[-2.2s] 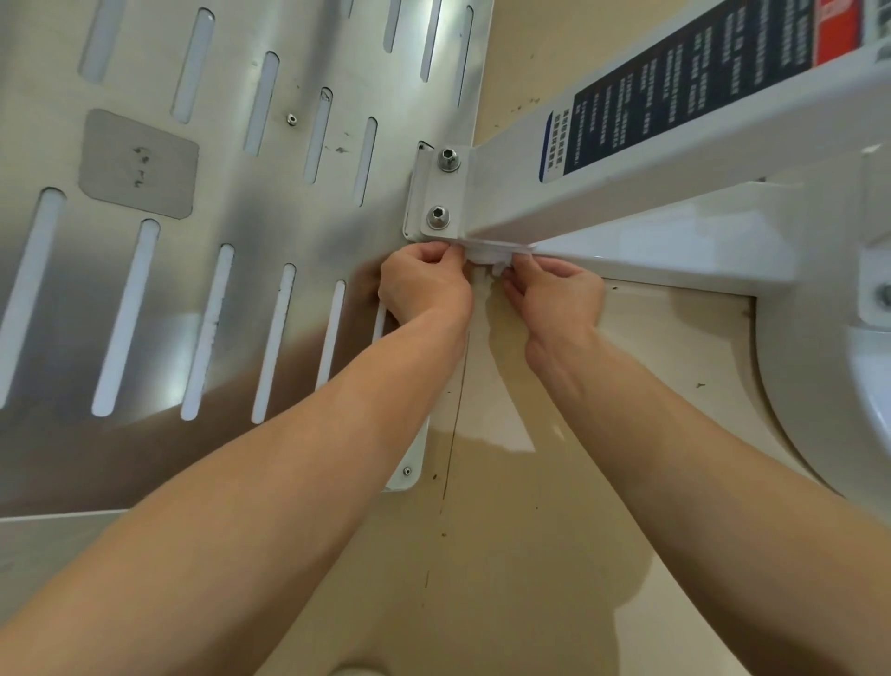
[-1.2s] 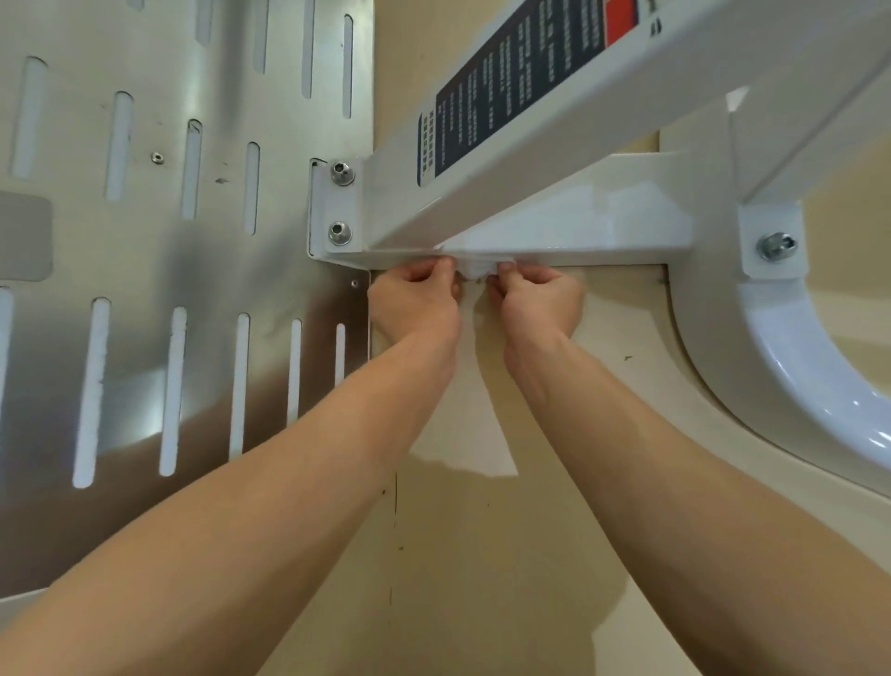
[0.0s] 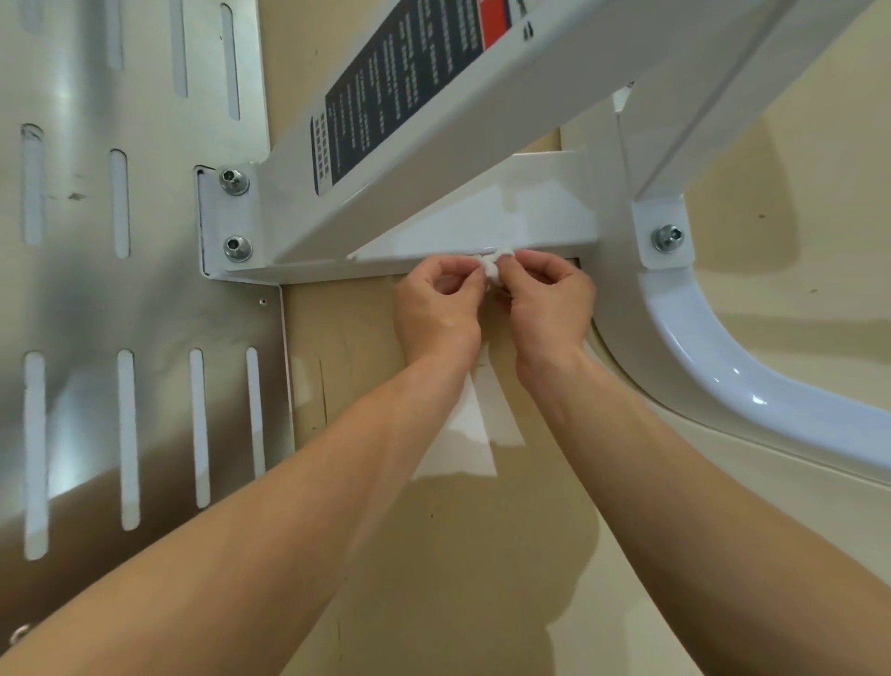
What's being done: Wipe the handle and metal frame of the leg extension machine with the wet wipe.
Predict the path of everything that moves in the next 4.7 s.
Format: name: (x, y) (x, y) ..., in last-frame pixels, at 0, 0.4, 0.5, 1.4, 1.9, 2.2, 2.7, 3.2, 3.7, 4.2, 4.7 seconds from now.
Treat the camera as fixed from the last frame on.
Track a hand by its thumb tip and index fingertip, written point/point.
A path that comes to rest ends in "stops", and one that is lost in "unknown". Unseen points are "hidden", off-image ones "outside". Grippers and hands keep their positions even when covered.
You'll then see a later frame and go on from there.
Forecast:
white wet wipe: (491, 266) (565, 269) (590, 259) (592, 253) (677, 357) (716, 367) (737, 377) (744, 373) (753, 391) (709, 323) (751, 373)
left hand: (481, 272)/(479, 270) (553, 272)/(550, 272) (571, 258)/(572, 258) (557, 250)/(567, 238) (650, 346)/(664, 328) (685, 312)/(670, 304) (700, 286)/(688, 285) (722, 300)/(702, 283) (699, 412)/(722, 367) (641, 365)/(690, 300) (666, 393)/(731, 334)
right hand: (500, 259)/(502, 261) (578, 330)/(567, 280) (594, 358)/(579, 321) (634, 426)/(611, 417) (687, 361)/(705, 355) (781, 389)/(764, 376) (832, 397)/(803, 378) (812, 401)/(820, 354) (753, 441)/(759, 404) (687, 422)/(718, 328) (719, 493)/(780, 386)

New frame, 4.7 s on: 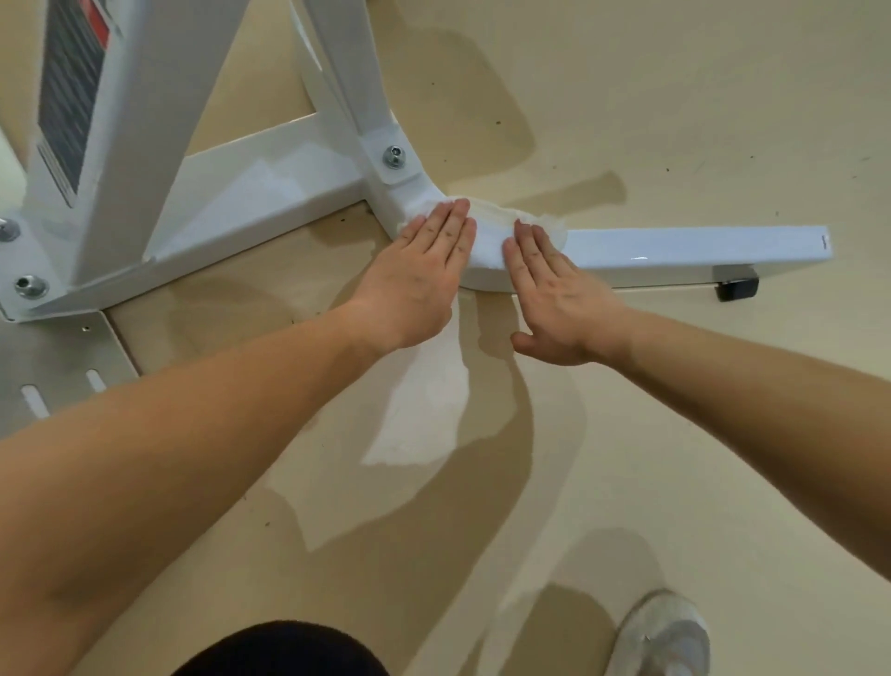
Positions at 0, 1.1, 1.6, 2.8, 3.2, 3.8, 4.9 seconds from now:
white wet wipe: (490, 234) (679, 243) (810, 243) (479, 249) (441, 225) (437, 216) (591, 246)
left hand: (441, 271)/(465, 211) (652, 311)/(660, 231) (770, 303)/(789, 231) (457, 272)/(454, 238) (434, 241)/(426, 225) (408, 209)/(410, 214) (582, 251)/(529, 275)
right hand: (511, 329)/(515, 236) (692, 309)/(702, 236) (799, 306)/(826, 238) (506, 248)/(486, 223) (461, 206)/(467, 236) (450, 206)/(460, 232) (608, 230)/(616, 248)

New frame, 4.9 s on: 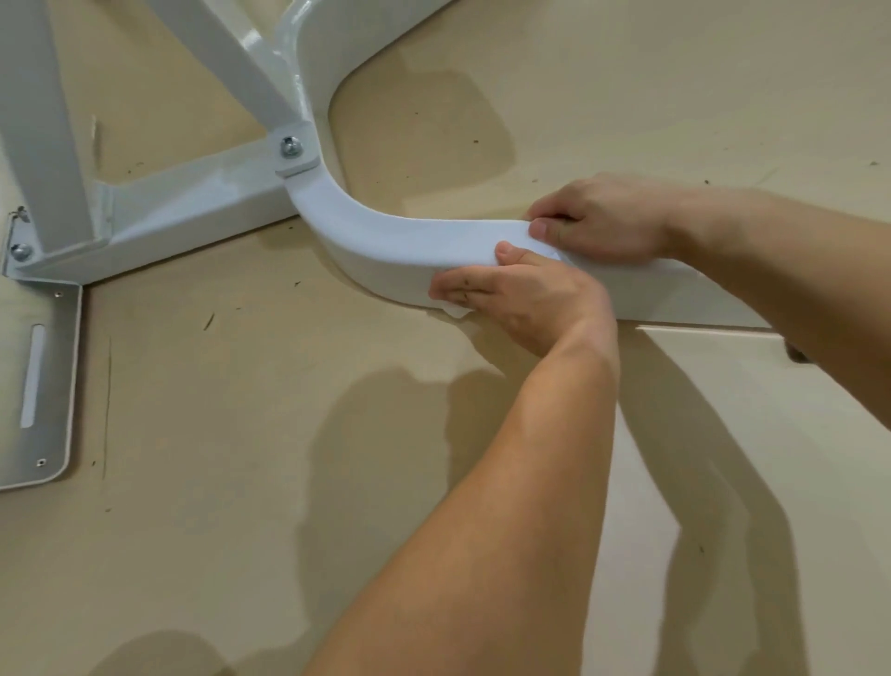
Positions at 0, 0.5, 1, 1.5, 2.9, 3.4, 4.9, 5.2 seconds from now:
white wet wipe: (512, 245) (733, 257) (835, 259) (668, 244) (834, 271) outside (603, 253) (547, 270)
left hand: (493, 248)/(438, 280) (732, 256)/(647, 298) (820, 280)/(741, 296) (653, 267)/(571, 245) (826, 226)/(754, 243) outside (569, 240)/(580, 244) (518, 240)/(526, 240)
right hand: (534, 224)/(551, 249) (793, 218)/(748, 222) outside/(872, 228) (701, 232)/(684, 210) (843, 275)/(796, 299) outside (609, 269)/(606, 291) (596, 292)/(582, 313)

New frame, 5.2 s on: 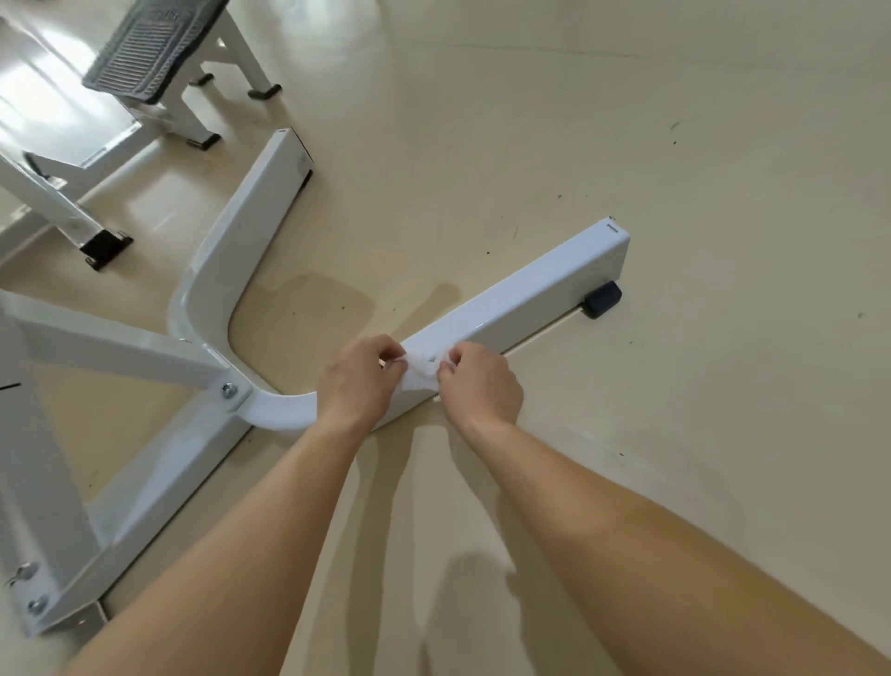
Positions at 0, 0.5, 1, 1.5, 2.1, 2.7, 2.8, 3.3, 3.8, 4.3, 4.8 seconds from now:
white wet wipe: (423, 365) (577, 230) hidden hidden hidden hidden hidden outside outside outside outside
left hand: (398, 360)/(403, 356) (552, 219)/(569, 215) outside unknown
right hand: (455, 360)/(454, 376) (577, 236)/(567, 237) unknown

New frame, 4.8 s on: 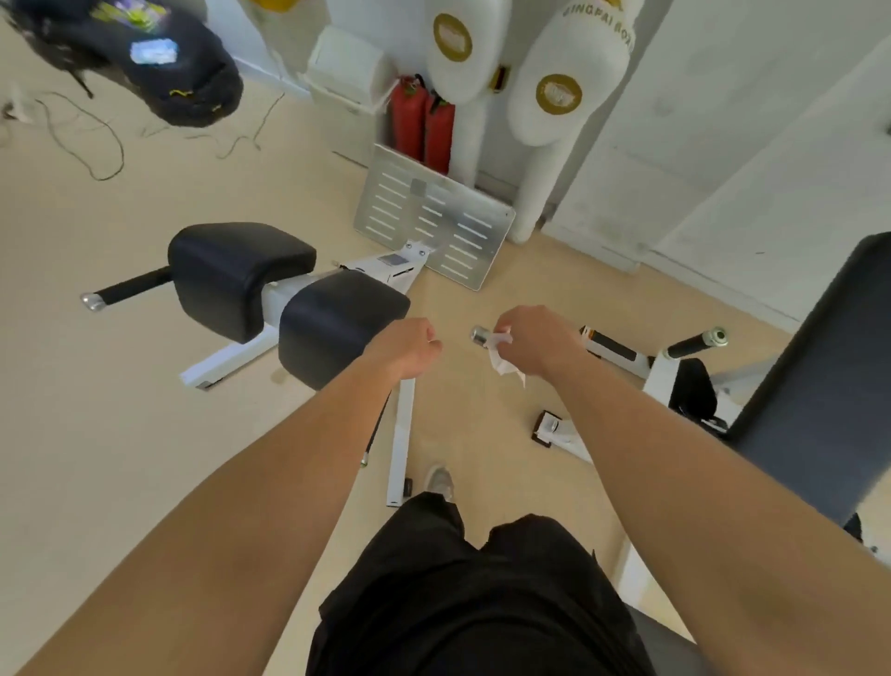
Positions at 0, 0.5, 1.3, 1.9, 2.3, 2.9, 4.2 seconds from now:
white wet wipe: (501, 354) (454, 424) (428, 535) (417, 509) (399, 473) (402, 443) (404, 445)
left hand: (435, 342)/(432, 338) (396, 452)/(396, 461) (416, 529)/(414, 522) (394, 499)/(396, 496) (379, 466)/(379, 462) (391, 436)/(384, 430) (394, 451)/(397, 461)
right hand: (510, 344)/(494, 335) (450, 404)/(436, 402) (423, 528)/(424, 524) (423, 509)/(430, 502) (415, 465)/(410, 462) (412, 432)/(419, 431) (402, 448)/(406, 444)

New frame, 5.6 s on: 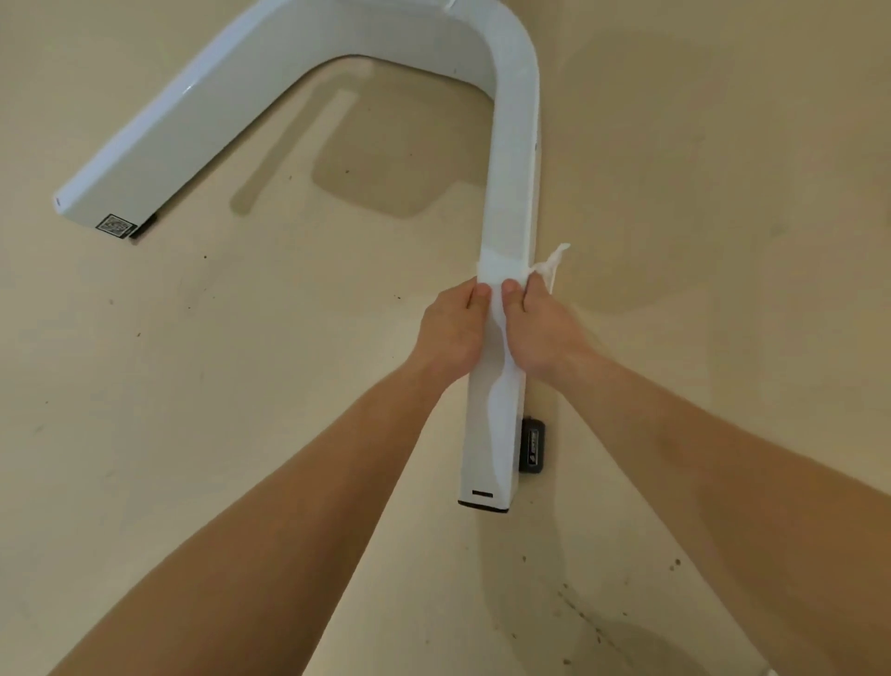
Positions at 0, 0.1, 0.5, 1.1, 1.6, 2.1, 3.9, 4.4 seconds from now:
white wet wipe: (512, 273) (514, 246) (519, 152) (522, 44) outside (508, 10) (524, 23) (541, 205)
left hand: (478, 287)/(495, 314) (480, 258)/(496, 286) (491, 160)/(502, 192) (494, 57)/(511, 86) (465, 18)/(468, 46) (487, 26)/(483, 58) (492, 51)/(500, 88) (512, 202)/(509, 200)
right hand: (509, 277)/(512, 285) (511, 247)/(514, 263) (519, 152)/(526, 168) (519, 48)/(522, 56) outside/(476, 32) (511, 18)/(506, 45) (511, 34)/(511, 47) (587, 187)/(568, 180)

